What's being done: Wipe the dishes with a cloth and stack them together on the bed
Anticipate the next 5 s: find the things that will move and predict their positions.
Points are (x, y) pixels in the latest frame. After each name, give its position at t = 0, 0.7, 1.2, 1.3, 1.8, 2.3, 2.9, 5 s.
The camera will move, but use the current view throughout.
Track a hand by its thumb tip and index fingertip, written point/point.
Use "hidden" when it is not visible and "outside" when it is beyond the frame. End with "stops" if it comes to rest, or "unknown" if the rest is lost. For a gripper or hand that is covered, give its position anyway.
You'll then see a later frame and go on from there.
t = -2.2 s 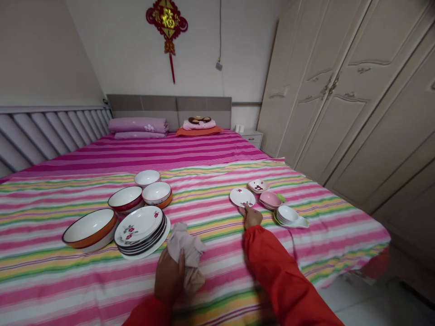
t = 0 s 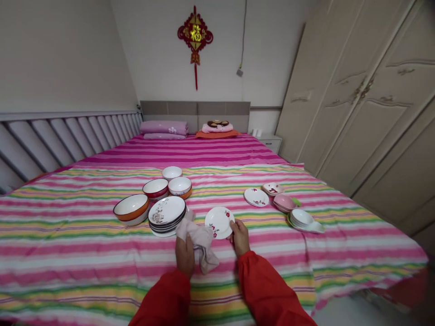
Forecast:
pale pink cloth: (199, 243) (211, 225) (218, 226) (218, 225) (208, 238) (223, 243) (225, 243) hidden
small white plate with red flowers: (220, 222) (222, 220) (218, 220) (220, 219) (217, 219) (219, 213) (223, 211) (233, 216)
left hand: (190, 234)/(191, 223) (218, 224)/(219, 217) (226, 226)/(228, 218) (223, 223)/(225, 216) (206, 213)/(208, 214) (217, 216)/(217, 219) (224, 221)/(224, 223) unknown

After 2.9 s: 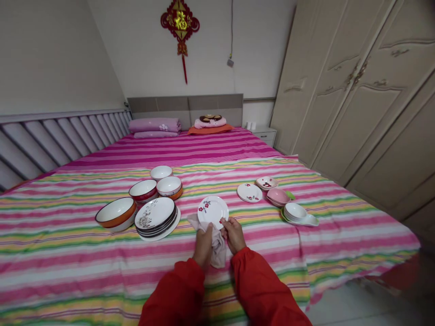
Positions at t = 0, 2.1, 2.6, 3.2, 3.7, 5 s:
small white plate with red flowers: (213, 212) (224, 216) (220, 213) (208, 218) (208, 219) (212, 208)

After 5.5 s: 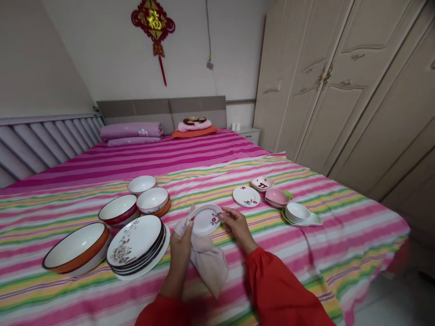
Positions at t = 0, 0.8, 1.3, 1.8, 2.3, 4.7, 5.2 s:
pale pink cloth: (208, 260) (211, 264) (214, 268) (212, 265) (212, 271) hidden (208, 258)
small white plate with red flowers: (205, 220) (200, 218) (204, 217) (202, 219) (194, 228) (246, 196) (246, 196)
dark-rimmed plate with brown flowers: (135, 240) (135, 240) (135, 240) (135, 240) (135, 240) (161, 235) (213, 221)
left hand: (195, 221)/(196, 221) (197, 225)/(197, 224) (204, 226)/(201, 222) (199, 226)/(197, 221) (185, 223)/(201, 221) unknown
right hand: (219, 215)/(220, 212) (212, 223)/(215, 226) (213, 222)/(215, 229) (216, 220)/(218, 226) (209, 229)/(213, 234) (181, 226)/(182, 225) (225, 219)/(227, 219)

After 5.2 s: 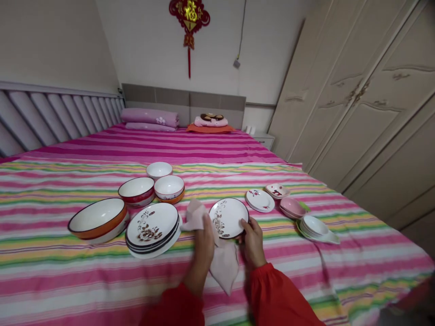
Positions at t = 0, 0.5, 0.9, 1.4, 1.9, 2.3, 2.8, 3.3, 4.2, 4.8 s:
pale pink cloth: (219, 254) (214, 241) (229, 237) (212, 238) (228, 231) (214, 256) (214, 262) (224, 266) (219, 267) (219, 266)
dark-rimmed plate with brown flowers: (228, 218) (223, 228) (226, 226) (228, 230) (224, 229) (232, 229) (229, 224) (235, 220) (232, 225) (227, 222)
left hand: (204, 215)/(203, 211) (227, 225)/(224, 224) (248, 251)/(249, 235) (230, 234)/(226, 227) (244, 242)/(244, 231) (219, 221)/(218, 222) (213, 218)/(208, 211) (222, 223)/(221, 221) (218, 220)/(213, 211) (213, 220)/(211, 214)
right hand: (240, 219)/(241, 219) (234, 222)/(229, 217) (244, 214)/(239, 223) (243, 218)/(238, 228) (244, 215)/(240, 227) (251, 216)/(246, 228) (246, 213)/(242, 223) (255, 215)/(243, 217) (253, 212)/(254, 227) (251, 210)/(252, 226)

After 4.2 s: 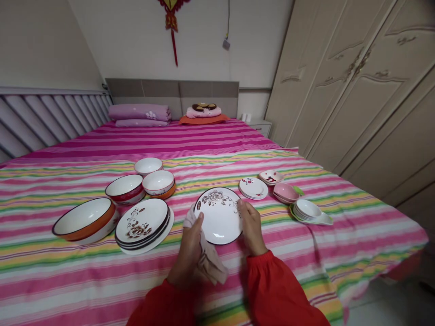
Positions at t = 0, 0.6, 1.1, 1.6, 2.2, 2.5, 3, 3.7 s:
dark-rimmed plate with brown flowers: (219, 216) (214, 213) (222, 211) (227, 212) (215, 216) (213, 216) (212, 212) (212, 202)
left hand: (206, 211)/(202, 202) (202, 211)/(201, 205) (211, 218)/(214, 212) unknown
right hand: (241, 200)/(243, 215) (239, 198)/(241, 214) (242, 202)/(238, 213) (237, 201)/(236, 213) (258, 192)/(259, 198) (254, 191)/(255, 196) unknown

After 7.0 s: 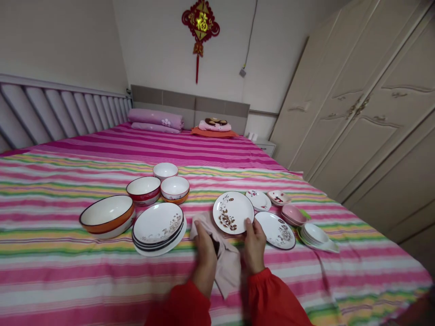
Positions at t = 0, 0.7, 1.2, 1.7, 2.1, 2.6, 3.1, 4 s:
pale pink cloth: (223, 258) (218, 245) (232, 243) (234, 246) (229, 268) (231, 269) stops
dark-rimmed plate with brown flowers: (233, 213) (233, 227) (229, 233) (254, 218) (229, 222) (242, 224) (232, 218) (236, 228)
left hand: (202, 218)/(211, 219) (227, 229)/(223, 220) (241, 240)/(242, 229) (237, 237)/(235, 229) (218, 219)/(219, 214) unknown
right hand: (247, 218)/(244, 215) (247, 223)/(240, 221) (246, 221)/(240, 231) (274, 220)/(266, 228) (249, 219)/(246, 229) (260, 221)/(251, 219) (256, 219)/(253, 233) (256, 225)/(247, 231)

